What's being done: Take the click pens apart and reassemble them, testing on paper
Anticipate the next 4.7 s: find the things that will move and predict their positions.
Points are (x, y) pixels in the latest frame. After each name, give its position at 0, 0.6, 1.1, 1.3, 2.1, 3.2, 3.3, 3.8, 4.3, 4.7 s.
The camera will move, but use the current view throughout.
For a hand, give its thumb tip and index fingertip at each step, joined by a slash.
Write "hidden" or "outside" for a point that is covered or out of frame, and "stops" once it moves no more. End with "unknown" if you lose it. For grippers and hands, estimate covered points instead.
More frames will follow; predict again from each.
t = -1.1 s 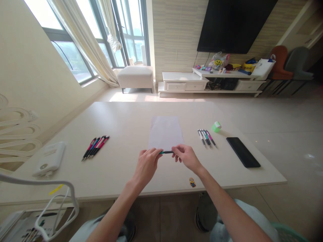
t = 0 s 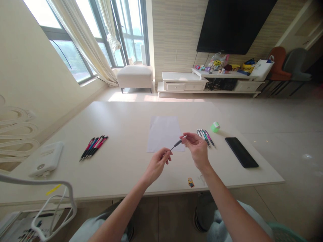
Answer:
green click pen barrel: (164, 155) hidden hidden hidden hidden hidden hidden hidden (163, 172) (169, 174)
black pen grip with tip: (178, 143) (181, 154) stops
thin pen ink refill: (171, 149) (167, 148) (168, 148) (168, 149) (169, 149) (175, 155) (174, 153) (170, 151) (166, 152) (172, 154)
tiny metal pen spring: hidden hidden hidden hidden hidden (181, 146) (185, 143) (181, 151) (177, 158) (177, 158)
left hand: (171, 152)/(172, 157) (166, 152)/(167, 156) (167, 153)/(169, 157) (167, 153)/(169, 157) (167, 153)/(169, 158) (173, 158)/(174, 163) (172, 158)/(173, 162) (169, 157)/(170, 161) (168, 158)/(169, 161) (173, 160)/(175, 163)
right hand: (183, 139)/(183, 135) (184, 156)/(185, 157) (182, 161)/(183, 159) (182, 161)/(182, 159) (183, 161)/(182, 159) (184, 145)/(182, 146) (184, 145)/(184, 147) (179, 156)/(181, 158) (185, 158)/(184, 156) (174, 155)/(173, 157)

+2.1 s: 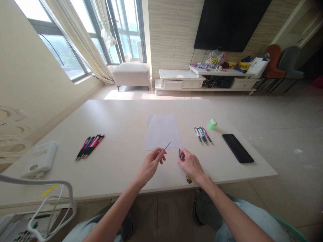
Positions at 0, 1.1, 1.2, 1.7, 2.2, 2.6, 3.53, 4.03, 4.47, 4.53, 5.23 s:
green click pen barrel: hidden hidden hidden hidden (161, 170) (167, 172) (162, 162) (165, 158) (165, 158) (165, 158) (163, 156)
thin pen ink refill: (167, 147) (172, 153) (172, 151) (167, 149) (164, 150) (170, 152) (173, 159) (173, 159) (173, 159) (173, 159) (172, 157)
tiny metal pen spring: hidden (179, 144) (182, 141) (178, 149) (175, 156) stops
left hand: (165, 151)/(167, 155) (171, 156)/(172, 161) (170, 156)/(171, 160) (166, 155)/(168, 159) (165, 155)/(166, 159) (170, 158)/(173, 161) (164, 154)/(163, 158) (163, 172)/(162, 175) unknown
right hand: (181, 159)/(180, 157) (181, 143)/(180, 144) (182, 143)/(182, 144) (176, 154)/(178, 156) (183, 156)/(182, 154) (171, 152)/(170, 155) (181, 155)/(180, 157) (202, 165)/(199, 165) (205, 170)/(201, 171) (205, 169)/(201, 170) (174, 162)/(175, 161)

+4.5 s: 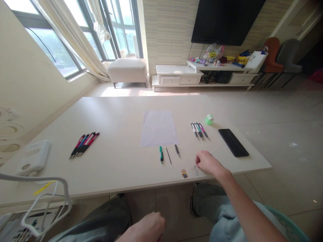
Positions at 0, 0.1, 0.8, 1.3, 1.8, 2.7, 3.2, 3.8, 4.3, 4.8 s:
green click pen barrel: (161, 155) (161, 155) (159, 152) (158, 156) (159, 153) (157, 150) (155, 150) (158, 151) stops
black pen grip with tip: (177, 150) (177, 150) (177, 150) hidden hidden (176, 148) (170, 150) (155, 154) (132, 160) (132, 160)
thin pen ink refill: (169, 155) (169, 155) (168, 153) (166, 143) (162, 141) (161, 140) (158, 139) (161, 139) (164, 141) (163, 143)
tiny metal pen spring: (171, 152) (171, 152) (171, 152) (171, 152) (171, 152) (171, 152) (170, 145) (168, 133) (166, 133) (163, 138)
right hand: (201, 165)/(197, 166) (201, 164)/(197, 166) (170, 158)/(171, 157) (165, 146)/(166, 148) (161, 147)/(162, 146) (174, 153)/(173, 149) (164, 152)/(165, 148) (171, 132)/(171, 130) (170, 132)/(170, 130) (165, 136)/(166, 135)

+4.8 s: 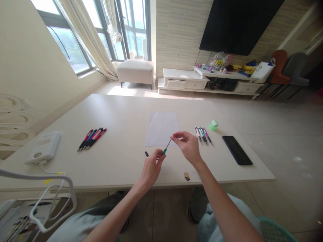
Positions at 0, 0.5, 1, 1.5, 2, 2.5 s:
green click pen barrel: (164, 153) (154, 151) (130, 144) (156, 152) (164, 151) (161, 152)
black pen grip with tip: (147, 154) (147, 154) (138, 157) (177, 134) (190, 135) (186, 134)
thin pen ink refill: (168, 143) (156, 142) (126, 134) (166, 142) (172, 141) (171, 142)
left hand: (165, 155)/(164, 155) (156, 154)/(156, 153) (133, 148)/(133, 144) (161, 150)/(163, 152) (169, 149)/(170, 152) (166, 150)/(167, 152)
right hand: (172, 137)/(173, 135) (164, 147)/(164, 144) (145, 159)/(146, 159) (188, 128)/(185, 128) (192, 130)/(189, 130) (192, 129)/(189, 129)

